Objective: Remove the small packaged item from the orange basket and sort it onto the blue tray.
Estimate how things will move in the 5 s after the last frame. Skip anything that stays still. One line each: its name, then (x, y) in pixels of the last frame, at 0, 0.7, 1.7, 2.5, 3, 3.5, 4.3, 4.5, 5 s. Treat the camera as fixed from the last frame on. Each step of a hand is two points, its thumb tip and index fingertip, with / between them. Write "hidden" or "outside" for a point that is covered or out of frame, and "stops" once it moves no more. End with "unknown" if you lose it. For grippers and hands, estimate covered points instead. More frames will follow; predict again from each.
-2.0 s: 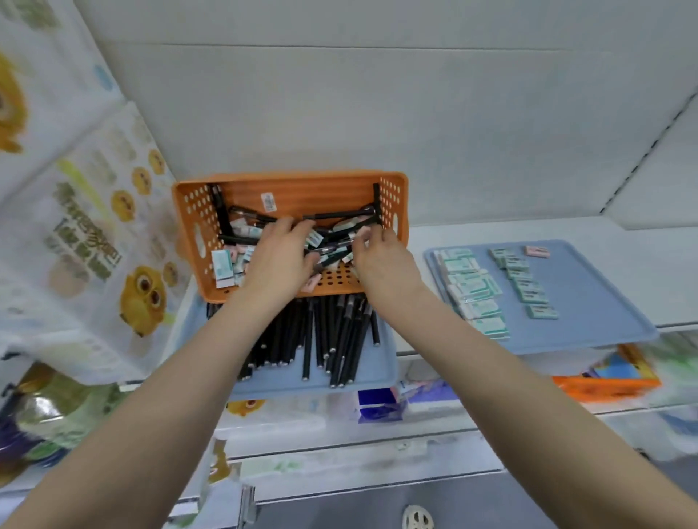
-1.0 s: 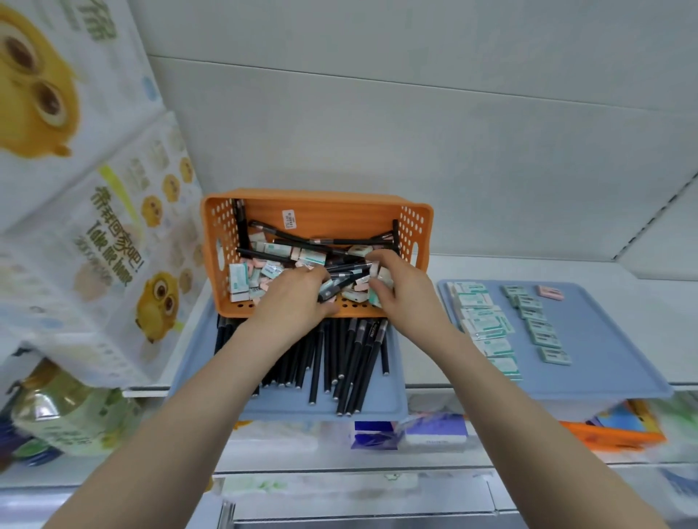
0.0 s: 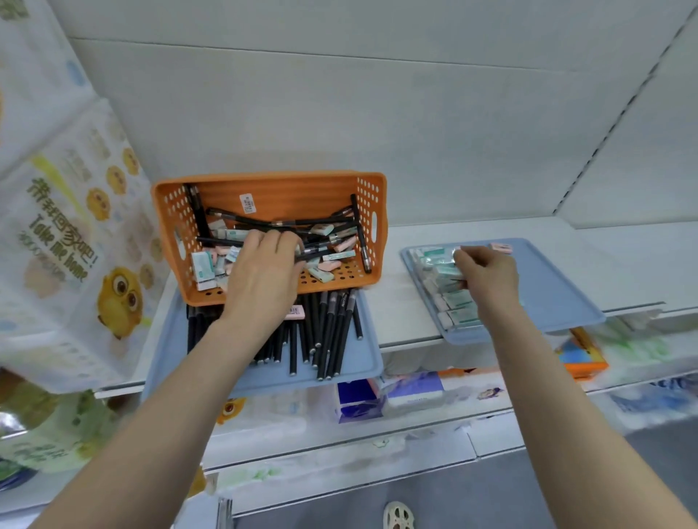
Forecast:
large teal and white packaged eraser: (449, 268) (413, 258) hidden hidden hidden hidden (429, 251) stops
small pink packaged eraser: (294, 312) (293, 306) (469, 255) (523, 252) (516, 257) (511, 247) hidden hidden hidden
small green packaged eraser: hidden (288, 291) (439, 246) (468, 233) (471, 233) (475, 234) (516, 266) (496, 262) (489, 266)
left hand: (301, 263)/(293, 251) (306, 303)/(286, 297) (464, 256)/(447, 251) (473, 239)/(472, 226) (477, 239)/(476, 227) (480, 244)/(481, 228) (467, 280)/(463, 267) stops
right hand: (458, 253)/(453, 255) (425, 259)/(417, 253) (473, 258)/(473, 256) (527, 255)/(526, 250) (513, 261)/(511, 257) (502, 247)/(500, 244) (522, 259)/(517, 252) (507, 268)/(489, 257) (504, 269)/(490, 266)

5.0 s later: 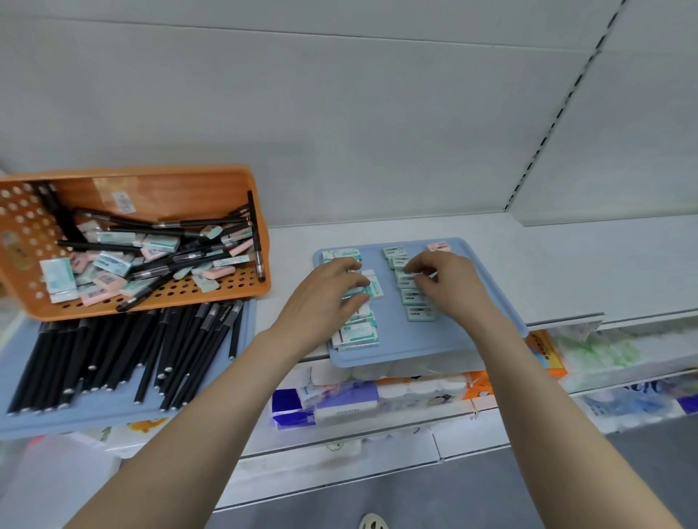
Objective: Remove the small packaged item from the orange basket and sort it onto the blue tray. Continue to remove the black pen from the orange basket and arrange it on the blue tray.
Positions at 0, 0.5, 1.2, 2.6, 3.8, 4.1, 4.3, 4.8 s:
bunch of black pens: hidden hidden (205, 256) (203, 231) (197, 232) (167, 229) (135, 251) (189, 261)
left hand: (365, 291)/(367, 279) (297, 276)/(305, 264) (180, 275)/(178, 249) (121, 225)/(123, 209) (143, 216)/(152, 211) (150, 210)/(148, 195) (103, 217)/(103, 210) (165, 237)/(180, 227)
right hand: (420, 276)/(406, 272) (374, 249)/(361, 246) (218, 255)/(222, 237) (207, 249)/(222, 260) (187, 263)/(196, 295) (185, 268)/(199, 285) (265, 304)/(237, 296) (174, 251)/(178, 254)

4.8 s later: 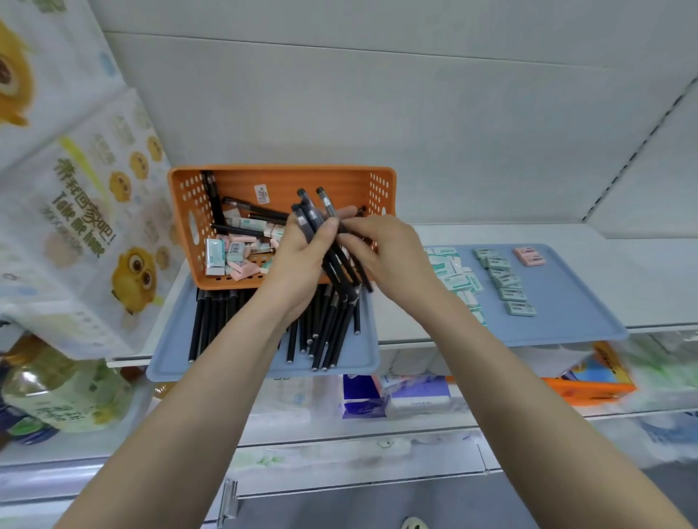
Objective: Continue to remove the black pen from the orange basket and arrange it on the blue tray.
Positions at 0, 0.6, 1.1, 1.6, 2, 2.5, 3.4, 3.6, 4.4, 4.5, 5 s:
orange perforated basket: (284, 225) (284, 225) (285, 223) (282, 203) (281, 215) (290, 219) stops
bunch of black pens: (329, 245) (335, 243) (353, 290) (323, 291) (301, 306) (320, 311) hidden hidden hidden hidden hidden
bunch of black pens: hidden hidden hidden hidden hidden (287, 218) (306, 213) (316, 219) (365, 209) (368, 211) (342, 223)
left hand: (332, 221)/(337, 214) (322, 239)/(320, 234) (298, 277)/(298, 275) (286, 268)/(287, 265) (279, 280)/(284, 276) (263, 249)/(271, 228) (249, 211)/(258, 188) (248, 230)/(256, 204) (250, 242)/(254, 222) (264, 235)/(266, 242) (282, 211)/(292, 236)
right hand: (340, 233)/(335, 237) (342, 268)/(342, 267) (360, 307)/(368, 317) (320, 300)/(334, 272) (289, 308)/(310, 296) (341, 245)/(337, 214) (314, 231)/(326, 237) (320, 234)/(327, 249) (351, 227)/(354, 237) (353, 226)/(353, 238) (344, 235)/(347, 248)

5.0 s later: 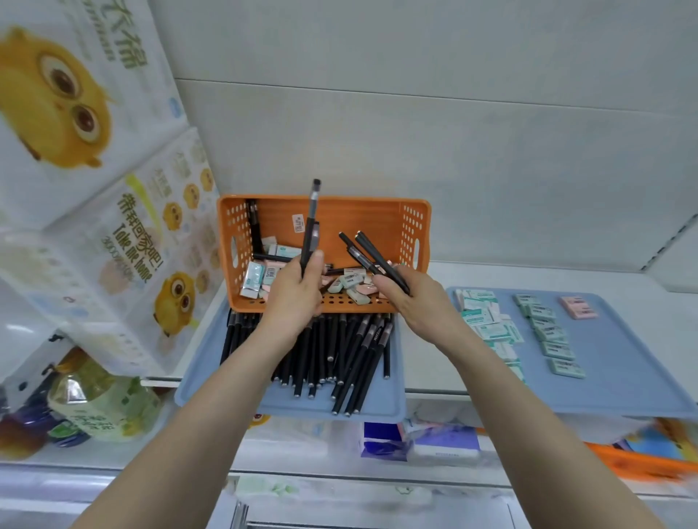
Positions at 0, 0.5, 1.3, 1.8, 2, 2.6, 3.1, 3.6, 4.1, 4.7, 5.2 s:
bunch of black pens: (376, 262) (360, 271) (368, 294) (364, 272) (353, 270) (341, 270) (350, 266) (347, 267) (370, 261) (374, 251) (378, 255)
left hand: (318, 248)/(325, 272) (331, 246)/(326, 262) (336, 264)/(343, 265) (328, 263)/(336, 272) (331, 274)/(344, 278) (335, 264)/(351, 271) (346, 266)/(359, 267) (335, 269)/(351, 273) (355, 274)/(363, 281) (321, 232)/(365, 252) (368, 289)/(370, 250)
right hand: (377, 274)/(379, 288) (368, 281)/(360, 292) (371, 312)/(385, 320) (377, 273)/(384, 259) (377, 263)/(383, 242) (347, 289)/(343, 281) (363, 296)/(349, 301) (356, 278)/(353, 280) (347, 254)/(358, 260) (336, 256)/(334, 265) (355, 249)/(353, 257)

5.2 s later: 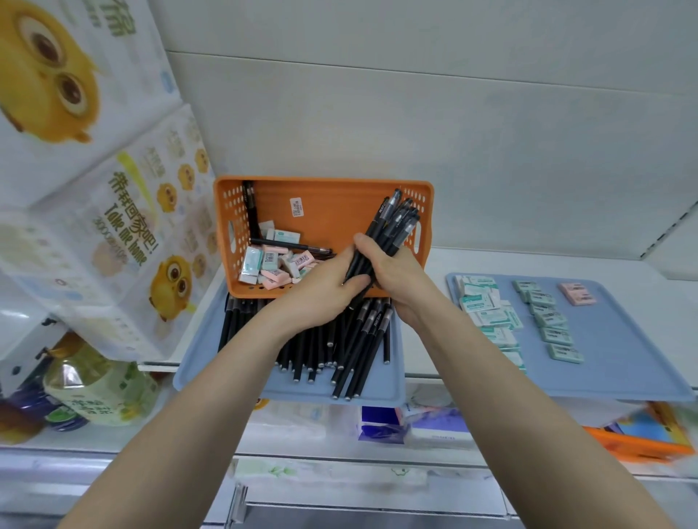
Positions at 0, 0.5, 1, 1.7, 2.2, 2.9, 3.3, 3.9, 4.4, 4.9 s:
orange perforated basket: (323, 237) (323, 237) (332, 232) (334, 220) (334, 219) (330, 232) (330, 232) (326, 235) stops
bunch of black pens: (378, 240) (369, 244) (255, 264) (238, 317) (244, 306) hidden hidden (220, 313) stops
bunch of black pens: (252, 210) (252, 210) (252, 210) (252, 210) (252, 210) (252, 210) (256, 193) (294, 205) (308, 210) (299, 211)
left hand: (369, 274)/(371, 234) (363, 281)/(360, 263) (266, 289)/(249, 281) (235, 349)/(216, 341) (251, 311)/(218, 289) (264, 286)/(243, 281) (289, 227)/(260, 196) (292, 221)/(259, 188) (298, 217)/(289, 217) (290, 222)/(292, 217)
right hand: (356, 232)/(354, 241) (352, 234)/(356, 247) (321, 281)/(318, 275) (315, 279)/(315, 271) (313, 277)/(315, 275) (344, 237)/(326, 234) (321, 257)/(328, 250) (367, 261)/(360, 252) (373, 256)/(361, 244) (351, 252)/(345, 245)

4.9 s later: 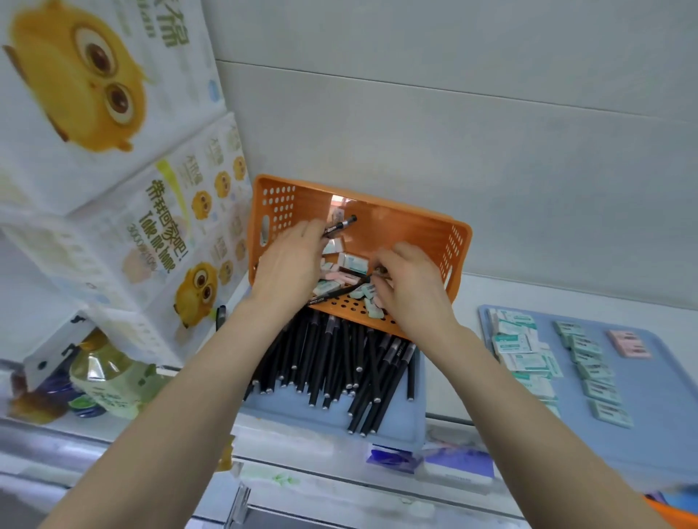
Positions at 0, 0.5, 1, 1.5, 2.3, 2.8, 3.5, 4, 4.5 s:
bunch of black pens: (330, 230) (281, 237) (317, 254) (322, 266) (322, 271) (322, 276) (317, 265) (354, 266) (259, 314)
left hand: (320, 239)/(323, 233) (281, 249)/(292, 251) (327, 259)/(302, 260) (327, 273)/(311, 264) (328, 278)/(310, 271) (327, 282)/(310, 270) (329, 279)/(306, 250) (358, 285)/(343, 261) (252, 324)/(227, 318)
right hand: (379, 275)/(375, 267) (328, 281)/(324, 271) (384, 277)/(386, 260) (387, 289)/(395, 277) (382, 295)/(395, 282) (381, 286)/(400, 284) (362, 252)/(357, 241) (354, 262)/(365, 240) (374, 266)/(368, 255)

